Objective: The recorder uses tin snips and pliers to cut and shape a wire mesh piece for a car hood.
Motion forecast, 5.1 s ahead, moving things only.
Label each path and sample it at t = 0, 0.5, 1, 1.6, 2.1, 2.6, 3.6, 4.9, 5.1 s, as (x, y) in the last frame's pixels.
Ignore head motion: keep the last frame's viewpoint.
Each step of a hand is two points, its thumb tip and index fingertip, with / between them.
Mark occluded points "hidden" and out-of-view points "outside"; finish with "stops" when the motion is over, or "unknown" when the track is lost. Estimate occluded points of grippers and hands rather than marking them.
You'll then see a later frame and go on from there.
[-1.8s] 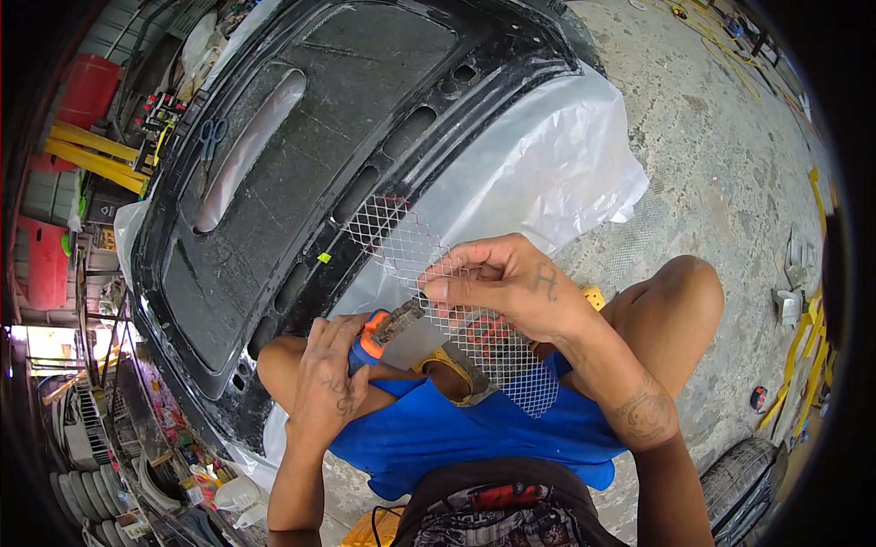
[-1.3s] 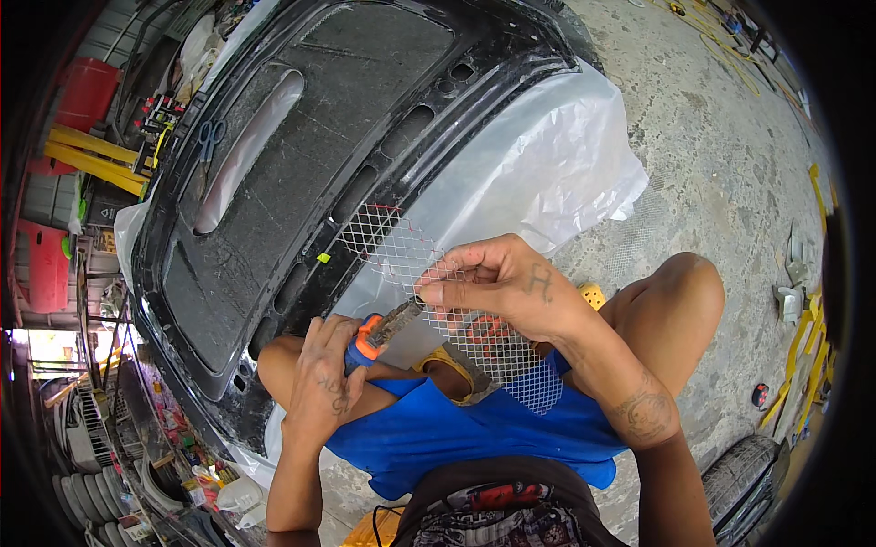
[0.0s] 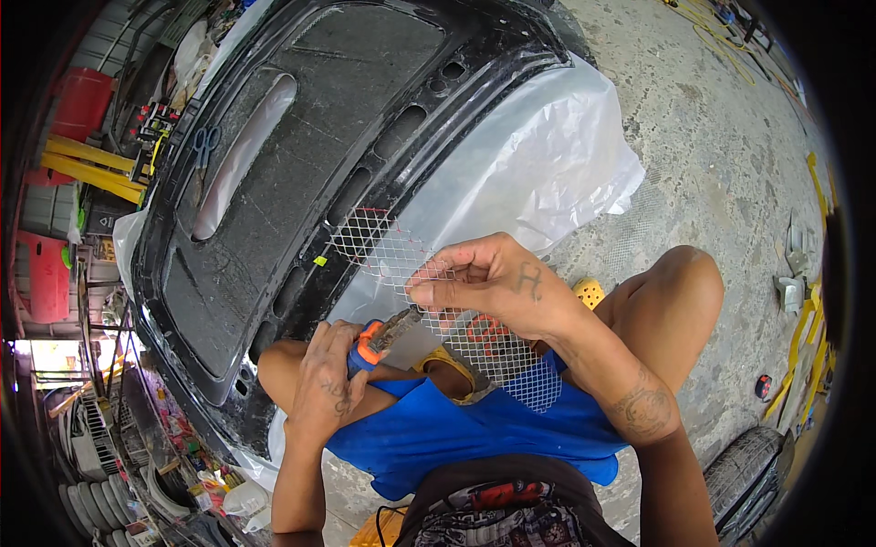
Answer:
wire mesh strip: (441, 302) (429, 304) (431, 295) (425, 306) (425, 300) (428, 294) (426, 299) (428, 290) (427, 290)
left hand: (362, 370)/(361, 333) (360, 361)/(356, 330) (365, 369)/(367, 324) (371, 365)/(365, 336) (360, 372)/(360, 328) (363, 375)/(362, 334) (374, 377)/(372, 339) stops

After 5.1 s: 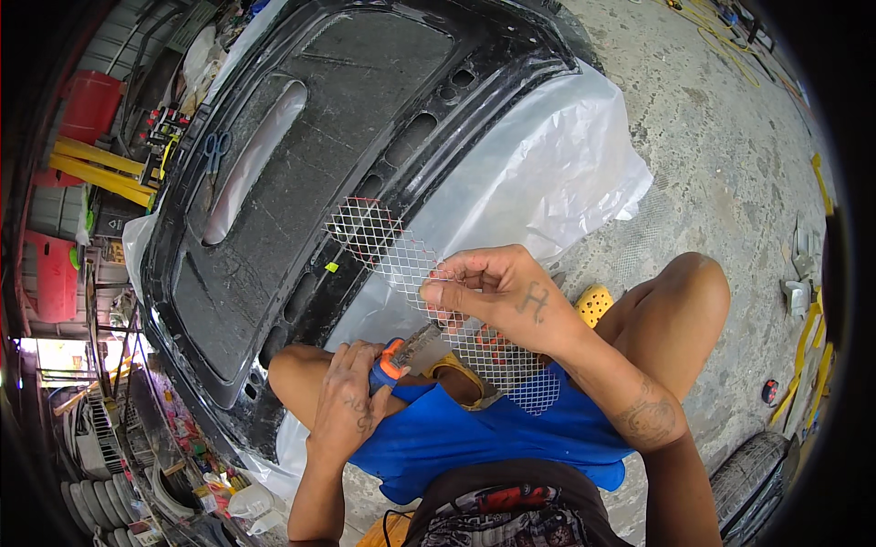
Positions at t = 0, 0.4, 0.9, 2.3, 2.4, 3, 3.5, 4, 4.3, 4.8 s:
left hand: (389, 384)/(382, 352) (389, 378)/(378, 348) (387, 381)/(379, 350) (389, 385)/(385, 352) (390, 384)/(387, 350) (385, 383)/(382, 347) (369, 383)/(369, 341) (376, 383)/(369, 351) (381, 379)/(376, 347) (393, 390)/(394, 349)
right hand: (429, 295)/(424, 292) (429, 297)/(423, 294) (427, 307)/(416, 304) (429, 300)/(420, 295) (428, 302)/(417, 298) (435, 313)/(427, 302) (437, 313)/(431, 304) (436, 312)/(435, 302) (437, 308)/(432, 299) (435, 301)/(434, 293)

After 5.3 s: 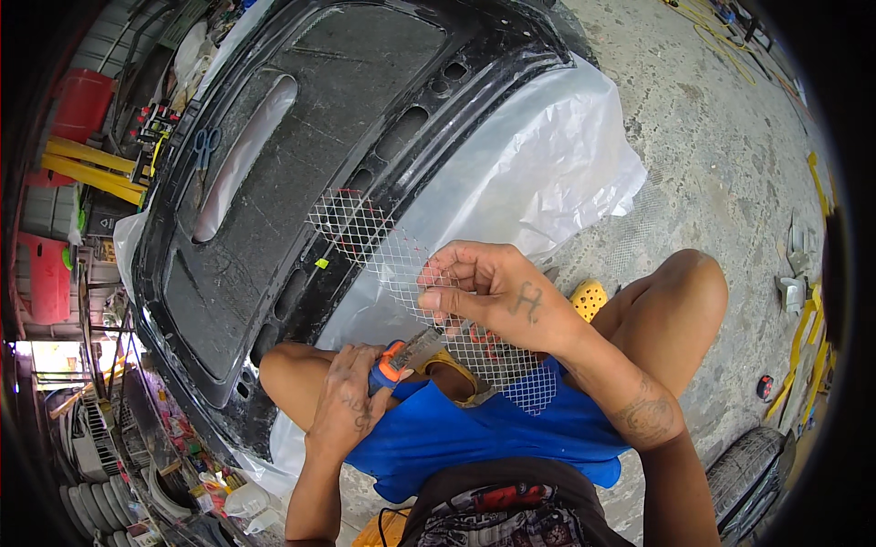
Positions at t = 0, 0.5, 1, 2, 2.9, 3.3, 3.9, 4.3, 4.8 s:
wire mesh strip: (427, 291) (423, 294) (424, 296) (410, 278) (411, 280) (411, 273) (410, 275) (408, 278) (390, 280)
right hand: (425, 300)/(423, 287) (425, 304)/(419, 295) (425, 306)/(422, 294) (431, 314)/(427, 308) (433, 317)/(426, 310) (436, 310)/(428, 306) (436, 311)/(427, 306) (430, 309)/(422, 306) (434, 322)/(424, 316)

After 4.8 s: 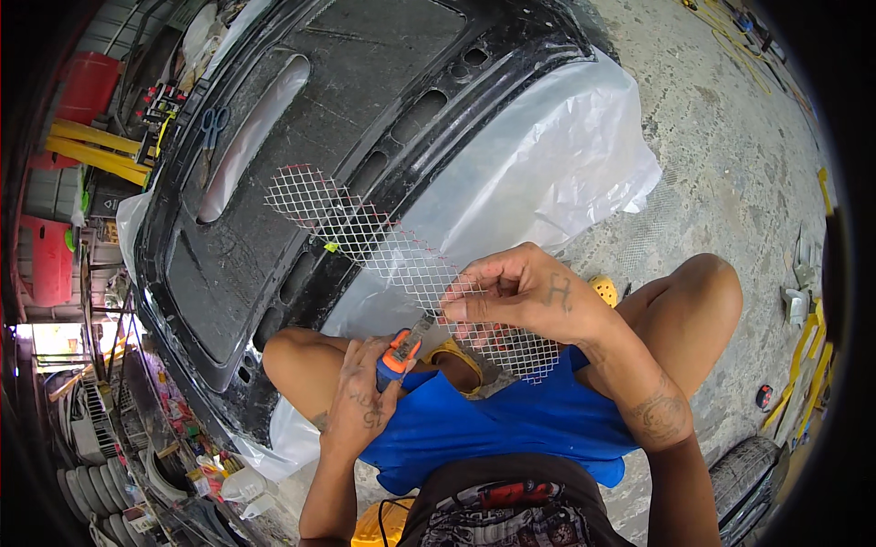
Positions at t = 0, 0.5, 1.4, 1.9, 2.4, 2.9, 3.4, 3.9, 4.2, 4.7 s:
wire mesh strip: (409, 267) (403, 266) (404, 254) (402, 252) (409, 250) stops
left hand: (402, 376)/(393, 347) (400, 375)/(391, 346) (399, 359)/(382, 337) (392, 360)/(381, 334) (402, 368)/(391, 338) (395, 380)/(392, 341) (392, 376)/(387, 343) (401, 370)/(395, 339) (405, 364)/(391, 339) (407, 364)/(394, 342)

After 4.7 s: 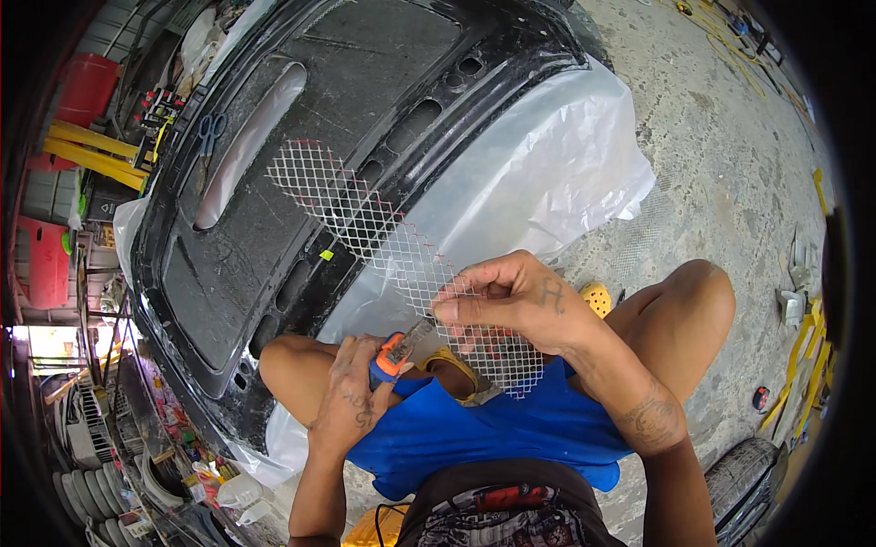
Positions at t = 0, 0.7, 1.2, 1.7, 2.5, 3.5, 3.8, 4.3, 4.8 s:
wire mesh strip: (405, 260) (407, 255) (406, 252) (405, 256) (399, 248) (404, 237) (403, 230) (403, 235) (402, 240)
orange and blue handled pliers: (393, 356) (402, 358) (402, 360) (400, 356) (396, 343) (410, 347) (407, 344) (410, 347) (415, 347)
left hand: (402, 371)/(389, 349) (395, 383)/(392, 350) (394, 383)/(393, 348) (403, 374)/(392, 350) (410, 355)/(395, 338) (407, 367)/(400, 335) (403, 369)/(397, 330) (401, 372)/(398, 338) (406, 371)/(400, 336)
right hand: (445, 312)/(433, 307) (444, 303)/(437, 300) (446, 304)/(434, 301) (446, 308)/(435, 304) (462, 316)/(451, 307) (462, 303)/(456, 297) stops

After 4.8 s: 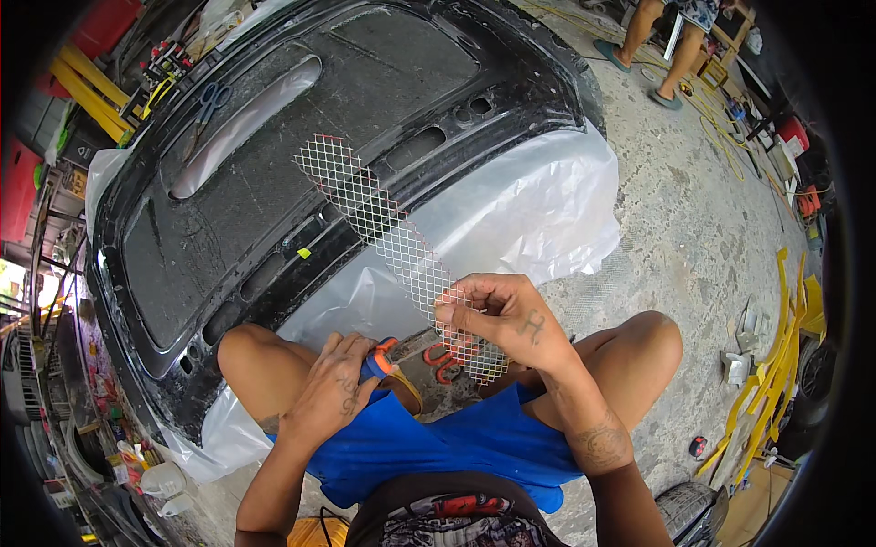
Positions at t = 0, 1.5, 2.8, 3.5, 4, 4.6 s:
wire mesh strip: (401, 252) (412, 237) (413, 234) (413, 236) (411, 236) (386, 225)
left hand: (373, 379)/(372, 344) (386, 371)/(381, 339) (384, 384)/(386, 349) (386, 383)/(384, 351) (398, 378)/(387, 349) (370, 372)/(369, 336)

